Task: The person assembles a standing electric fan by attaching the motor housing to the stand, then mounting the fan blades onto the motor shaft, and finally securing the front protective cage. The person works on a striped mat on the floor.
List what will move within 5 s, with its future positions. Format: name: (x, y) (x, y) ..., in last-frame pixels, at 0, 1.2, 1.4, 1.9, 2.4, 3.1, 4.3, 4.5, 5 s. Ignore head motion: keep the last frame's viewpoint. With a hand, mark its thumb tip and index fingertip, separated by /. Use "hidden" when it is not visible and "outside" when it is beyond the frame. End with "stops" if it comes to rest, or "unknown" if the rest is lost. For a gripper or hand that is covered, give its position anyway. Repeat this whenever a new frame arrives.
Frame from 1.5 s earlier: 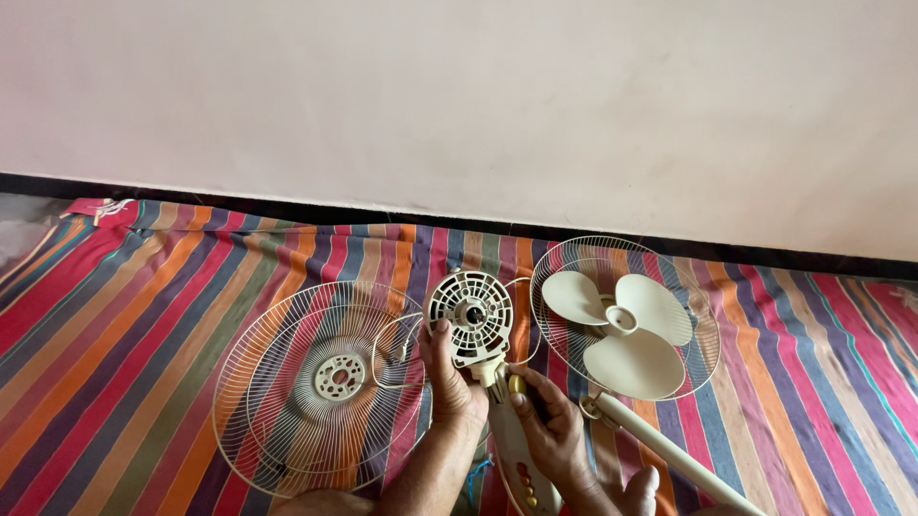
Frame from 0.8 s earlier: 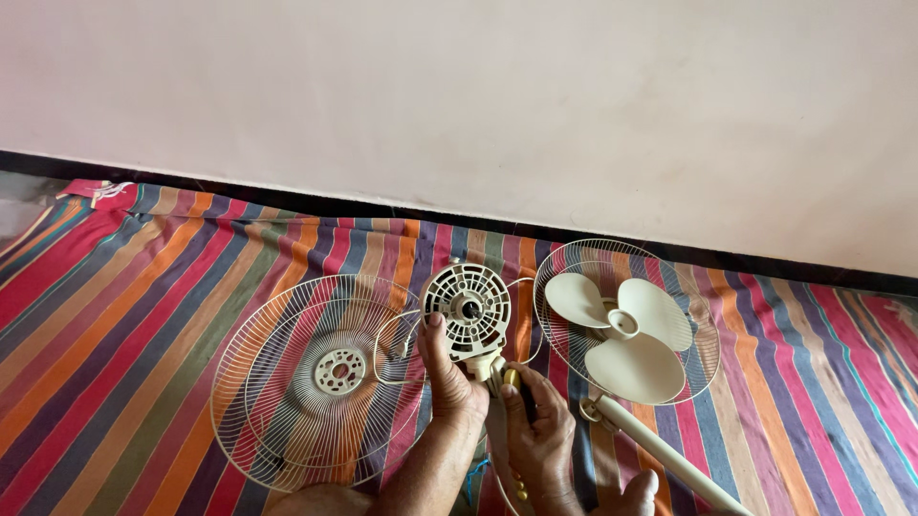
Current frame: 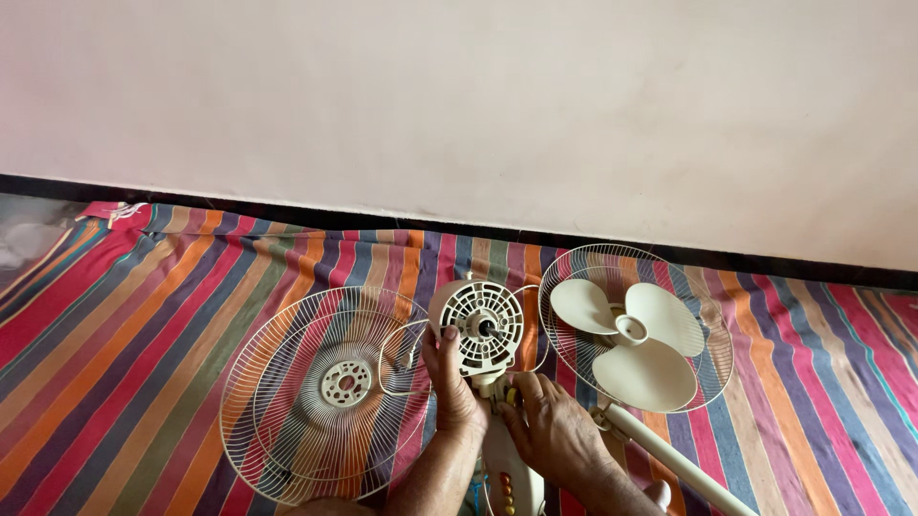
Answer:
cream fan motor housing with control column: (483, 374) (490, 387) (489, 386) (496, 370) (497, 361) (494, 359) (504, 367) stops
left hand: (451, 333)/(439, 316) (468, 342)/(448, 320) (454, 339)/(443, 322) (418, 332)/(462, 309) (454, 330)/(449, 299) (449, 334)/(437, 306) (476, 329)/(489, 330) (480, 328)/(475, 340) (474, 328)/(477, 338)
right hand: (505, 407)/(516, 382) (500, 420)/(517, 412) (500, 437)/(526, 399) (515, 431)/(524, 417) (517, 421)/(536, 393) (515, 423)/(543, 378) (515, 414)/(517, 398) (518, 410)/(520, 398) (520, 407)/(522, 391)

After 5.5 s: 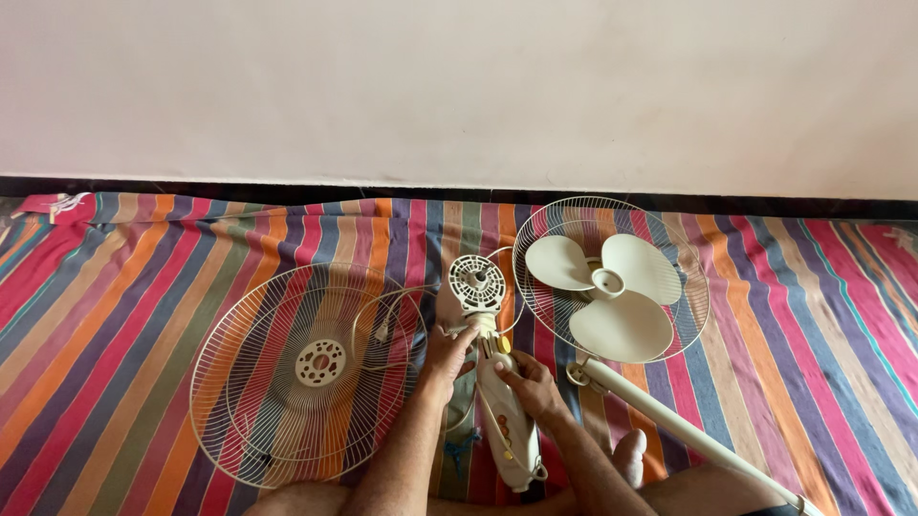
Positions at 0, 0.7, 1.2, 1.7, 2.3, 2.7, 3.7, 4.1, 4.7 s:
cream fan motor housing with control column: (483, 328) (489, 329) (468, 343) (465, 343) (470, 344) (470, 317) (461, 317) (463, 316) (412, 319)
left hand: (480, 322)/(455, 314) (463, 306)/(431, 280) (462, 305)/(418, 270) (460, 308)/(411, 274) (475, 317)/(409, 291) (465, 293)/(412, 256) (449, 330)/(376, 248) (444, 332)/(372, 248) (366, 342)/(375, 290)
right hand: (497, 365)/(500, 358) (494, 378)/(504, 362) (486, 400)/(502, 360) (485, 396)/(492, 393) (485, 411)/(491, 391) (481, 390)/(505, 346) (467, 418)/(493, 336) (453, 430)/(491, 341) (473, 438)/(474, 376)

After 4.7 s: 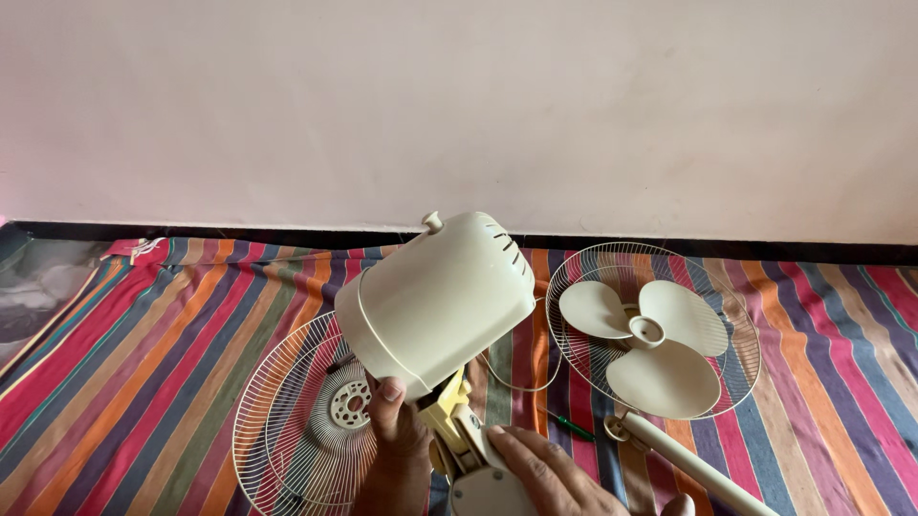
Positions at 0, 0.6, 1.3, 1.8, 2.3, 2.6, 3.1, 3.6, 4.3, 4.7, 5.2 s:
cream fan motor housing with control column: (442, 365) (426, 368) (416, 363) (432, 361) (434, 359) (437, 356) (459, 356) (482, 358) (496, 361) (508, 367) (504, 364)
left hand: (398, 387)/(408, 337) (390, 393)/(410, 358) (381, 384)/(425, 330) (372, 365)/(434, 314) (393, 357)/(422, 323) (409, 350)/(417, 305) (452, 341)/(406, 287) (472, 350)/(429, 290) (512, 360)/(408, 292) (530, 372)/(438, 295) (517, 367)/(433, 295)
right hand: (500, 489)/(502, 424) (470, 471)/(472, 444) (467, 469)/(462, 454) (504, 468)/(492, 438) (490, 506)/(472, 435) (500, 505)/(485, 411) (496, 462)/(487, 393) (541, 447)/(513, 398) (497, 447)/(524, 392) (511, 448)/(517, 393) (506, 446)/(520, 387)

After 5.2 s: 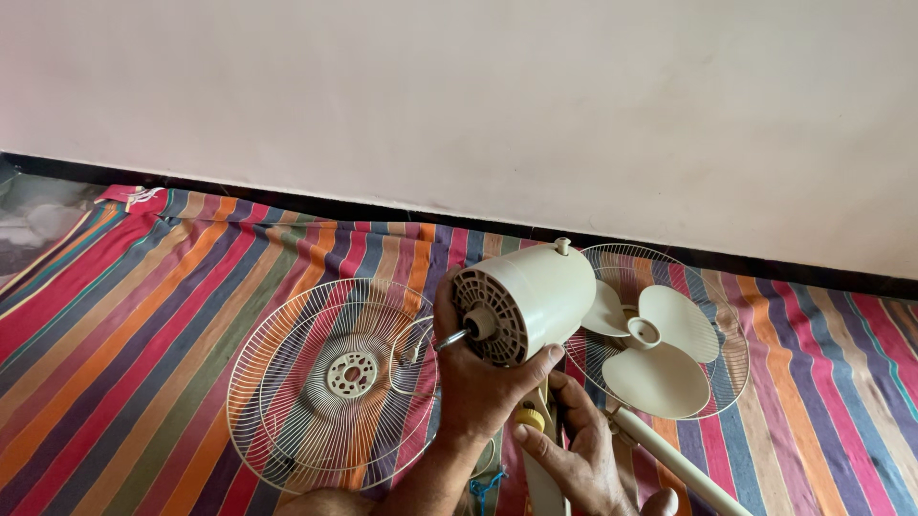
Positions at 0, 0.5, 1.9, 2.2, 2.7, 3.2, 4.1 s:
cream fan motor housing with control column: (531, 348) (526, 347) (519, 363) (518, 364) (525, 370) (520, 362) (522, 360)
left hand: (555, 351)/(471, 270) (549, 342)/(475, 271) (471, 324)/(493, 299) (471, 326)/(488, 293) (496, 328)/(459, 286) (492, 322)/(444, 285) (485, 321)/(456, 281)
right hand: (521, 430)/(534, 375) (520, 431)/(535, 372) (541, 434)/(549, 359) (535, 423)/(548, 363) (553, 426)/(532, 375) (534, 428)/(537, 373) (532, 427)/(545, 371)

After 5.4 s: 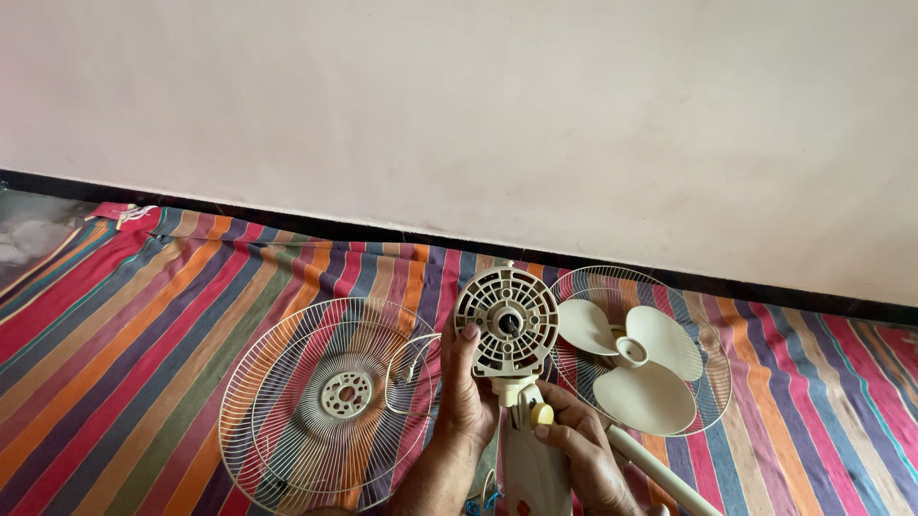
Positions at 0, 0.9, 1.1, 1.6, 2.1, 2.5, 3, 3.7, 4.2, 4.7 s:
cream fan motor housing with control column: (512, 377) (500, 375) (502, 377) (501, 390) (504, 387) (504, 384) (508, 387) (506, 391) (507, 393) (508, 399)
left hand: (472, 328)/(478, 296) (470, 328)/(468, 325) (476, 327)/(487, 330) (474, 345)/(508, 361) (478, 346)/(477, 353) (480, 347)/(482, 353) (499, 385)/(487, 384) (511, 443)/(489, 412) (503, 379)/(466, 340) (504, 384)/(477, 341)
right hand: (544, 431)/(522, 389) (521, 411)/(508, 404) (521, 408)/(510, 407) (519, 419)/(510, 425) (522, 411)/(512, 415) (519, 411)/(510, 412) (520, 415)/(517, 406) (512, 444)/(513, 410) (509, 452)/(527, 419) (615, 399)/(620, 387)

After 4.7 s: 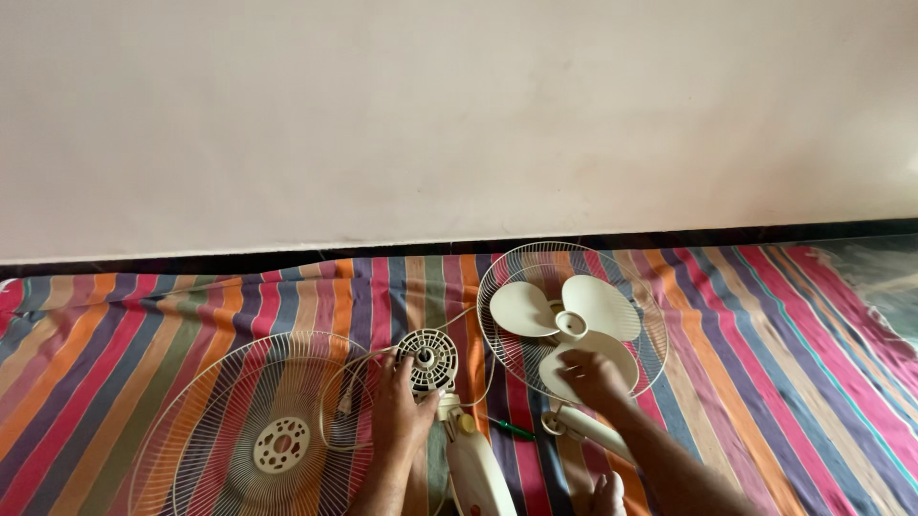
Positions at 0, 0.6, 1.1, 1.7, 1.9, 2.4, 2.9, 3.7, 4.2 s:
cream three-blade fan propeller: (571, 324) (570, 316) (545, 264) (455, 331) (452, 328) (446, 327) (449, 326) (560, 270) (565, 312)
right hand: (556, 373)/(560, 359) (623, 348)/(623, 351) (609, 315)/(600, 311) (536, 353)/(529, 354) (534, 351)/(525, 352) (529, 350)/(521, 348) (530, 350)/(523, 347) (620, 322)/(616, 315) (614, 343)/(616, 342)

